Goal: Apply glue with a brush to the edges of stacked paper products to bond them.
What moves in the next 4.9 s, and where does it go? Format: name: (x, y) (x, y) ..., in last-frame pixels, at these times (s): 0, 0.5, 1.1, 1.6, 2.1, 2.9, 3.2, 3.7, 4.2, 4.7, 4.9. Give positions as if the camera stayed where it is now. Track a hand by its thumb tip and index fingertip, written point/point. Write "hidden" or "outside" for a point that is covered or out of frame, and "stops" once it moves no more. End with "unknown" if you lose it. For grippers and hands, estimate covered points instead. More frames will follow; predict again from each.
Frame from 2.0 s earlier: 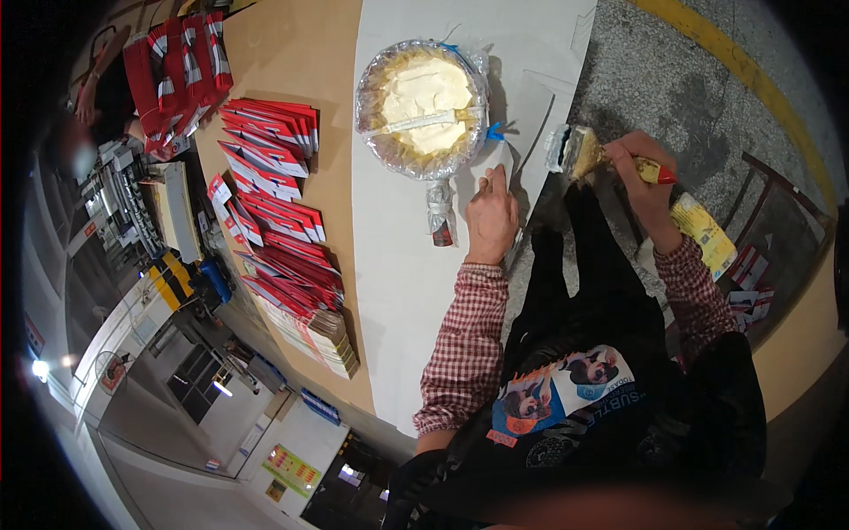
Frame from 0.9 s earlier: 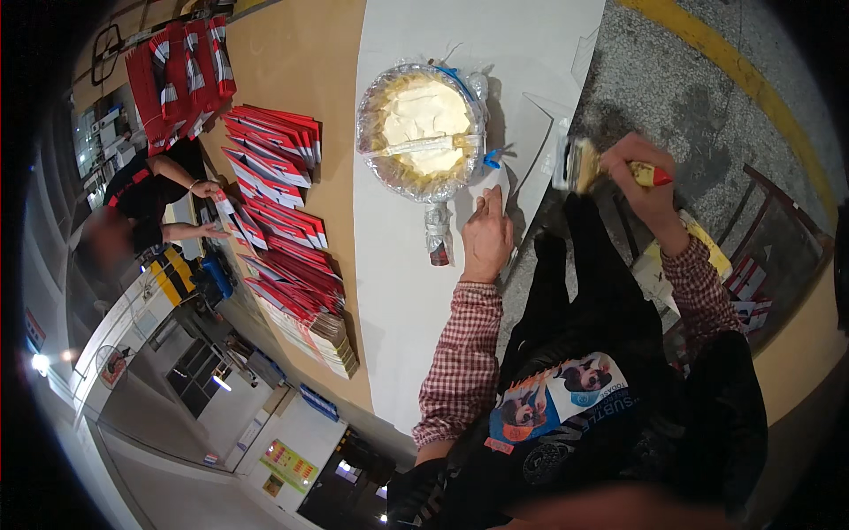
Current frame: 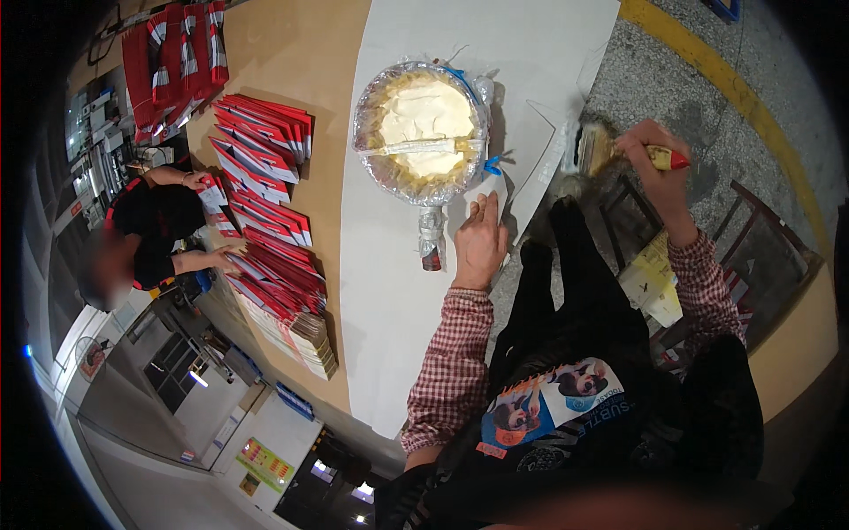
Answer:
glue brush with a red-tipped yellow handle: (614, 151) (628, 139) (594, 197) (586, 209) (608, 236) (575, 238) (565, 249) (569, 270) (575, 287) (561, 276) (549, 268)
left hand: (499, 227)/(490, 191) (496, 227)/(489, 192) (495, 220)/(489, 190) (494, 215)/(489, 190) (516, 215)/(495, 188) (473, 273)/(457, 247) (473, 272)/(458, 246) (479, 272)/(461, 245) (491, 283)/(450, 263) (463, 292)/(446, 265) (461, 293)/(446, 266)
right hand: (627, 140)/(627, 147) (648, 129)/(644, 137) (609, 188)/(609, 191) (599, 202)/(598, 208) (621, 232)/(620, 236) (582, 245)/(582, 245) (568, 254)/(570, 254) (577, 272)/(577, 271) (584, 290)/(584, 288) (567, 278)/(567, 276) (555, 272)/(555, 270)

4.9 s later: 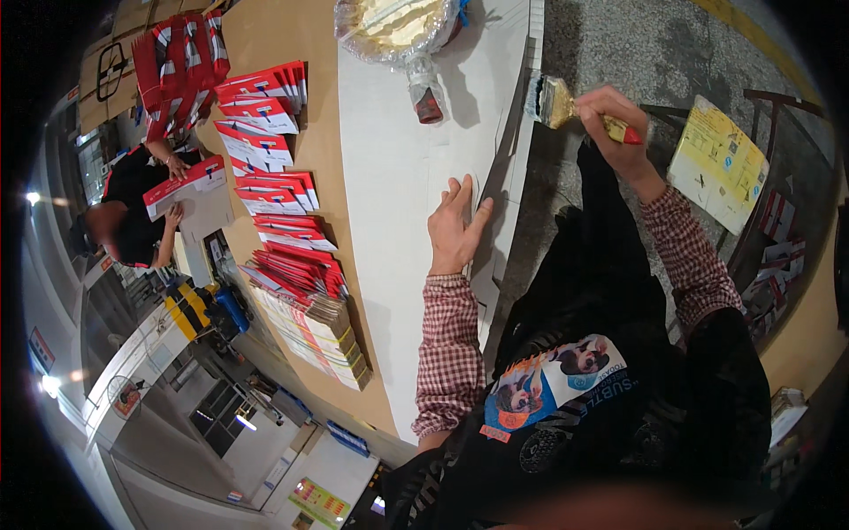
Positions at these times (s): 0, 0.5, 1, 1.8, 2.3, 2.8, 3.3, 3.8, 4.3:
glue brush with a red-tipped yellow handle: (577, 109) (581, 157) (600, 188) (572, 176) (586, 221) (579, 221) (558, 225) (562, 251) (577, 253)
left hand: (489, 204)/(465, 179) (498, 203)/(470, 176) (517, 224)/(464, 205) (485, 238)/(459, 209) (513, 230)/(465, 203) (499, 259)/(455, 231) (486, 263)/(454, 232) (495, 258)/(458, 229) (501, 279)/(450, 265)
right hand: (585, 109)/(585, 111) (588, 159)/(588, 160) (611, 187)/(611, 188) (581, 176)/(579, 177) (597, 221)/(594, 221) (588, 223)/(587, 224) (564, 227)/(565, 227) (572, 247)/(572, 249) (585, 252)/(586, 254)

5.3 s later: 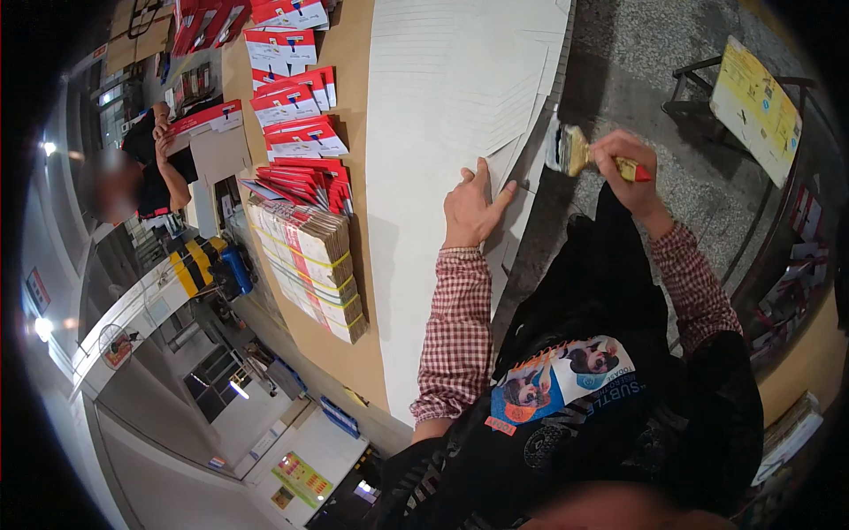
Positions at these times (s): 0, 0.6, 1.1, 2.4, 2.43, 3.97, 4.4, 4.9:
glue brush with a red-tipped yellow handle: (590, 155) (607, 174) (584, 180) (573, 196) (571, 199) (564, 226) (555, 246) (565, 281)
left hand: (515, 186)/(478, 162) (516, 224)/(467, 193) (498, 227)/(469, 197) (493, 255)/(464, 223) (492, 254)/(464, 221) (484, 276)/(458, 247) (487, 275)/(459, 245) (507, 272)/(465, 255)
right hand: (599, 154)/(602, 161) (616, 173)/(615, 176) (594, 182)/(595, 183) (582, 205)/(583, 205) (580, 208)/(581, 208) (570, 230)/(571, 229) (558, 249)/(559, 249) (573, 284)/(573, 283)

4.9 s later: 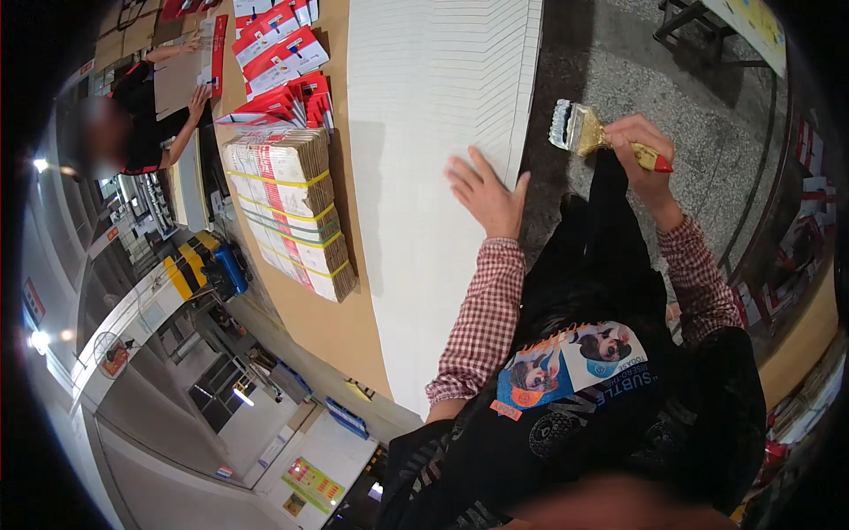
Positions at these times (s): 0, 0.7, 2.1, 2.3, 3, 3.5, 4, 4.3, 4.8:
glue brush with a red-tipped yellow handle: (604, 136) (575, 116) (571, 163) (559, 174) (579, 219) (568, 220) (546, 220) (545, 226) (558, 262)
left hand: (523, 176)/(471, 151) (489, 199)/(458, 170) (489, 225)/(455, 195) (487, 226)/(457, 197) (512, 220)/(462, 193) (495, 248)/(448, 223) (484, 250)/(452, 223) (488, 249)/(455, 222) (504, 260)/(454, 243)
right hand: (614, 136)/(614, 140) (579, 117)/(579, 118) (578, 167)/(578, 165) (565, 176)/(565, 176) (589, 220)/(587, 222) (573, 224)/(574, 225) (553, 224)/(552, 220) (550, 231)/(552, 231) (566, 263)/(563, 262)

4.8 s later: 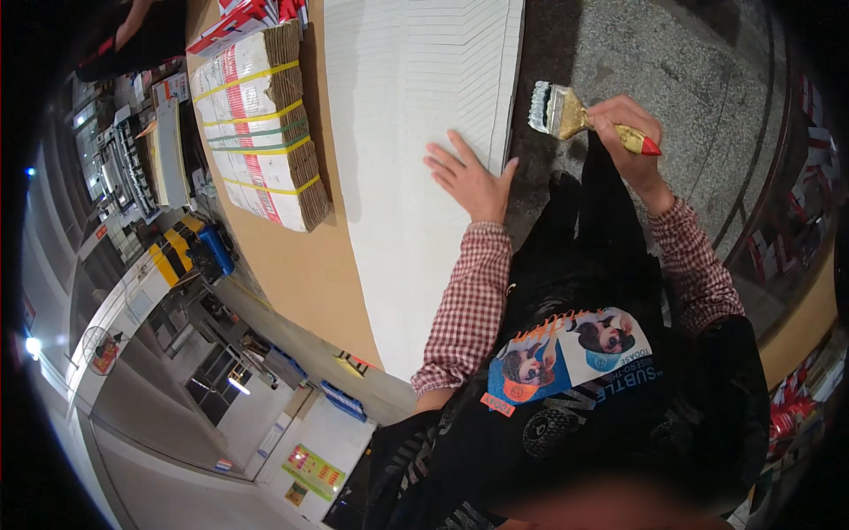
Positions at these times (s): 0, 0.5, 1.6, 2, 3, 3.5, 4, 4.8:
glue brush with a red-tipped yellow handle: (589, 119) (572, 94) (574, 165) (555, 142) (580, 202) (587, 185) (561, 198) (544, 192)
left hand: (512, 159)/(448, 133) (479, 171)/(442, 138) (500, 192)/(442, 168) (479, 198)/(442, 167) (506, 210)/(449, 190) (484, 225)/(435, 201) (472, 227)/(442, 199) (481, 228)/(447, 199)
right hand: (599, 118)/(595, 121) (577, 97)/(576, 96) (582, 168)/(579, 168) (559, 147)/(559, 143) (593, 197)/(586, 196) (605, 199)/(599, 197) (570, 200)/(565, 195) (551, 194)/(548, 190)

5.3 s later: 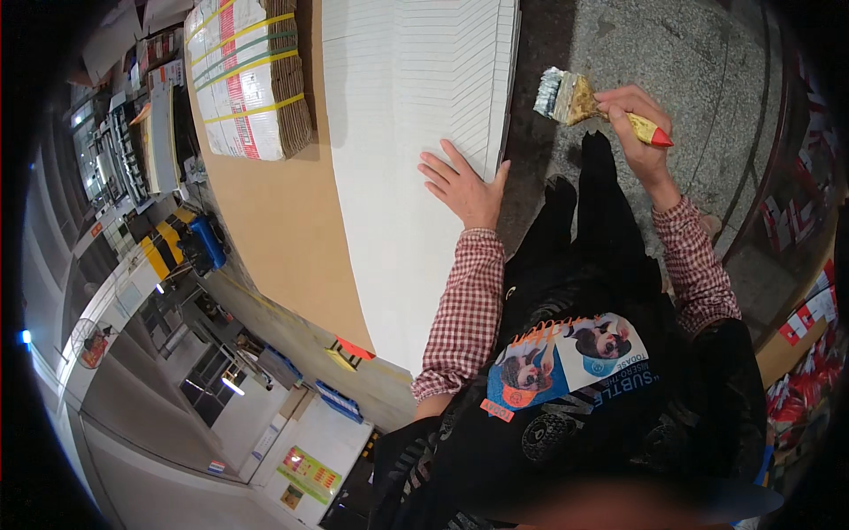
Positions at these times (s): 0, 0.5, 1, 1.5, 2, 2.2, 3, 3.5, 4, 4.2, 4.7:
glue brush with a red-tipped yellow handle: (598, 106) (576, 93) (569, 105) (582, 141) (572, 136) (562, 128) (588, 156) (649, 127) outside hidden hidden
left hand: (504, 163)/(439, 141) (486, 165)/(447, 138) (492, 162)/(451, 133) (510, 168)/(452, 145) (490, 185)/(443, 156) (490, 185)/(450, 156) (495, 178)/(449, 150) (493, 182)/(440, 163) (442, 162)/(396, 172) (393, 94)/(358, 115) outside
right hand: (611, 106)/(605, 108) (582, 97)/(578, 94) (574, 112)/(570, 108) (594, 146)/(589, 144) (578, 143)/(576, 141) (569, 135)/(568, 132) (599, 161)/(594, 159) (670, 123)/(658, 124) unknown

